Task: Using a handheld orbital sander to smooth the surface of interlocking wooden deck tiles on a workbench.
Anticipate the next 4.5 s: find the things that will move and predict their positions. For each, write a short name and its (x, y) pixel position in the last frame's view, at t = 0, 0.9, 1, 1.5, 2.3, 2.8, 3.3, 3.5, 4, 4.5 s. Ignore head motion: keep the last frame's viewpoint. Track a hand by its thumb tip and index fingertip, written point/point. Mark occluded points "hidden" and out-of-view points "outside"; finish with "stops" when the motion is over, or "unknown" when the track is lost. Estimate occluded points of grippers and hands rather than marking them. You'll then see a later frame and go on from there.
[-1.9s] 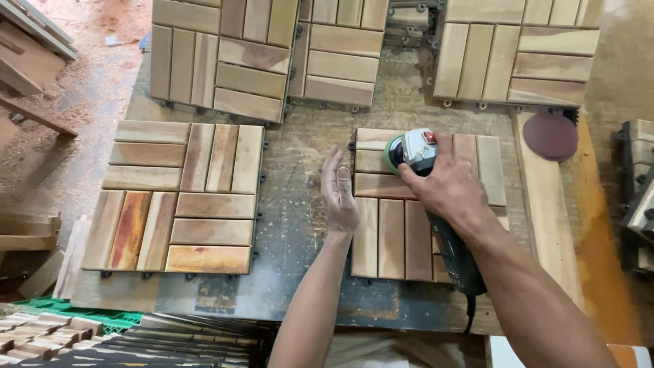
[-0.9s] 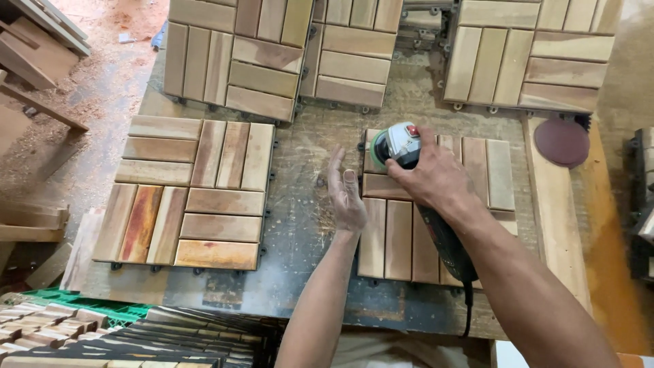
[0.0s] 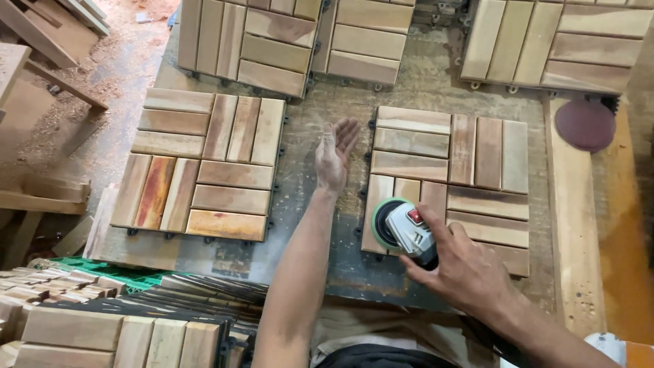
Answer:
handheld sander with green pad: (446, 268) (477, 212) (475, 227) (502, 288) (558, 277) (456, 269) (556, 257) (495, 241) (536, 309) (463, 307)
square slatted wooden deck tile: (448, 185) (436, 178) (435, 182) (439, 183) (444, 183) (447, 182) stops
left hand: (325, 128)/(347, 118) (348, 130)/(363, 120) (359, 135)/(369, 123) (389, 148)/(376, 130) (387, 154)/(378, 134) (373, 150)/(371, 131) (387, 154)/(376, 133) stops
right hand: (403, 263)/(417, 204) (433, 189)/(458, 146) (437, 201)/(459, 158) (460, 266)/(487, 211) (528, 226)/(568, 201) (417, 245)/(448, 197) (527, 203)/(570, 179) (464, 201)/(499, 167) (499, 285)/(541, 245) (430, 298)/(468, 241)

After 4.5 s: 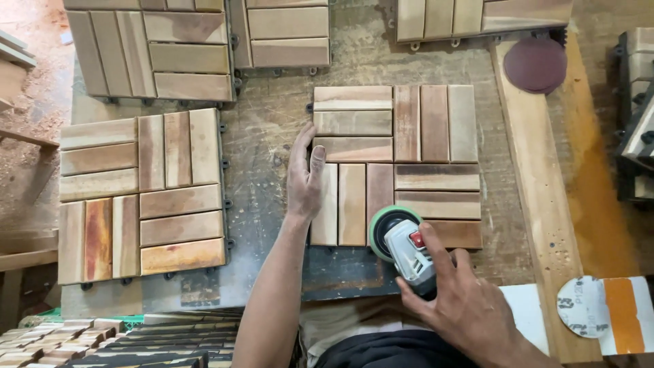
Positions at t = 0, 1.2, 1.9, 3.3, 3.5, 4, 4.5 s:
handheld sander with green pad: (433, 292) (497, 230) (454, 214) (449, 149) (419, 189) (477, 194) (438, 221)
left hand: (319, 149)/(316, 127) (321, 146)/(318, 128) (310, 146)/(311, 126) (310, 148)/(308, 126) (306, 149)/(308, 127) (310, 148)/(310, 127) (345, 162)/(321, 135)
right hand: (401, 289)/(429, 222) (461, 188)/(509, 148) (423, 185)/(463, 145) (411, 114)/(447, 77) (382, 163)/(403, 114) (434, 158)/(470, 115) (393, 202)/(423, 148)

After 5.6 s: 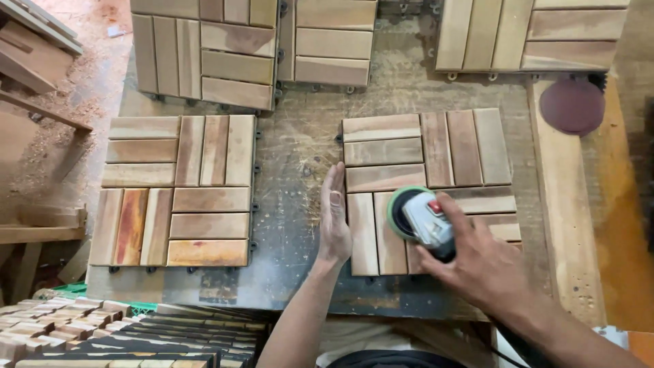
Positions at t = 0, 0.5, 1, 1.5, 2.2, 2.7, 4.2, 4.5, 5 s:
handheld sander with green pad: (462, 268) (514, 181) (403, 200) (436, 199) (395, 188) (396, 188) (395, 191) (445, 184) (504, 246)
square slatted wooden deck tile: (427, 189) (424, 191) (418, 193) (417, 193) (414, 193) (414, 192) (414, 191) (416, 191) (426, 191)
left hand: (336, 196)/(334, 168) (342, 194)/(338, 163) (330, 196)/(326, 166) (317, 199)/(316, 169) (314, 197)/(308, 169) (318, 198)/(309, 170) (320, 196)/(309, 169) (332, 195)/(318, 167) (342, 194)/(330, 165)
right hand: (418, 252)/(438, 196) (482, 135)/(528, 108) (361, 168)/(394, 129) (393, 168)/(428, 130) (355, 161)/(383, 118) (354, 164)/(381, 120) (352, 167)/(380, 123) (408, 143)/(442, 107) (467, 203)/(509, 165)

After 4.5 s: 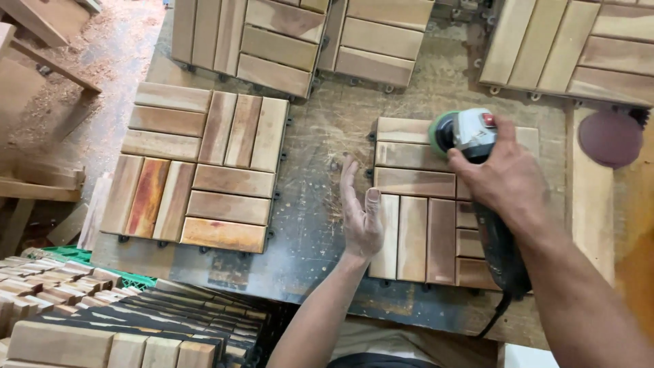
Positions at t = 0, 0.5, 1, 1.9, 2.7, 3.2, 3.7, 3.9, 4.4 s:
handheld sander with green pad: (484, 196) (539, 267) (464, 298) outside (554, 216) (519, 184) (434, 174) (464, 175) (557, 192)
left hand: (371, 192)/(355, 161) (381, 192)/(367, 161) (336, 164)/(341, 149) (366, 174)/(364, 152) (400, 180)/(385, 145) (405, 142)/(387, 114) (370, 136)/(349, 109) (381, 133)/(362, 110) (398, 130)/(382, 115)
right hand: (454, 150)/(492, 118) (507, 219)/(554, 186) (424, 276)/(459, 220) outside (526, 158)/(569, 122) (490, 129)/(528, 95) (398, 128)/(424, 88) (432, 127)/(461, 88) (533, 138)/(575, 106)

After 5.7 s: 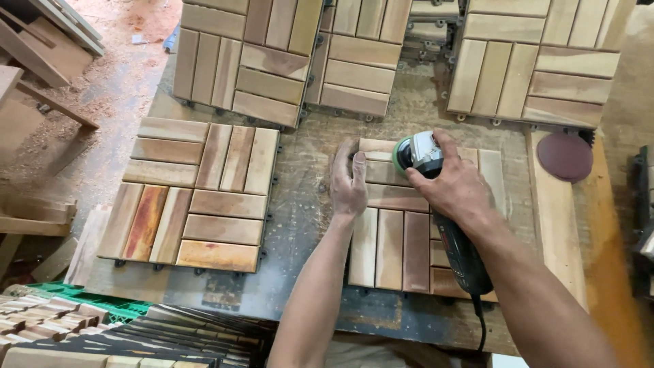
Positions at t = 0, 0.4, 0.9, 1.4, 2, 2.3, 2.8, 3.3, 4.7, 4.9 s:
handheld sander with green pad: (443, 206) (481, 214) (509, 229) (459, 221) (495, 231) (475, 225) (519, 232) (430, 217) (433, 219) (440, 219)
left hand: (362, 156)/(355, 142) (378, 181)/(359, 160) (378, 183)/(356, 162) (375, 197)/(356, 172) (398, 202)/(384, 180) (367, 217)/(375, 227) (391, 185)/(389, 194) (360, 194)/(356, 208) (399, 244)/(386, 211) (373, 211)/(356, 186)
right hand: (408, 171)/(436, 134) (446, 178)/(483, 138) (476, 188)/(513, 156) (428, 188)/(457, 150) (465, 195)/(496, 154) (448, 189)/(474, 150) (495, 195)/(527, 159) (398, 186)/(423, 145) (399, 187)/(423, 146) (405, 187)/(430, 147)

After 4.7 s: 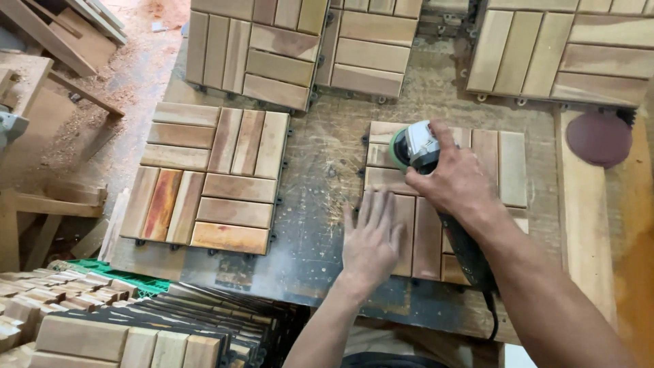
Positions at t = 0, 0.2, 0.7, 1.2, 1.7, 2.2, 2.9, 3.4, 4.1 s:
handheld sander with green pad: (443, 200) (450, 199) (476, 201) (418, 185) (419, 181) (417, 182) (416, 182) stops
left hand: (408, 225)/(395, 192) (382, 192)/(366, 167) (375, 185)/(361, 165) (365, 187)/(340, 161) (366, 187)/(349, 161) stops
right hand: (407, 166)/(435, 123) (414, 166)/(442, 124) (437, 159)/(467, 128) (379, 148)/(401, 109) (379, 148)/(402, 110) (376, 150)/(400, 112) (377, 151)/(400, 113) (380, 154)/(403, 113) (380, 157)/(399, 115)

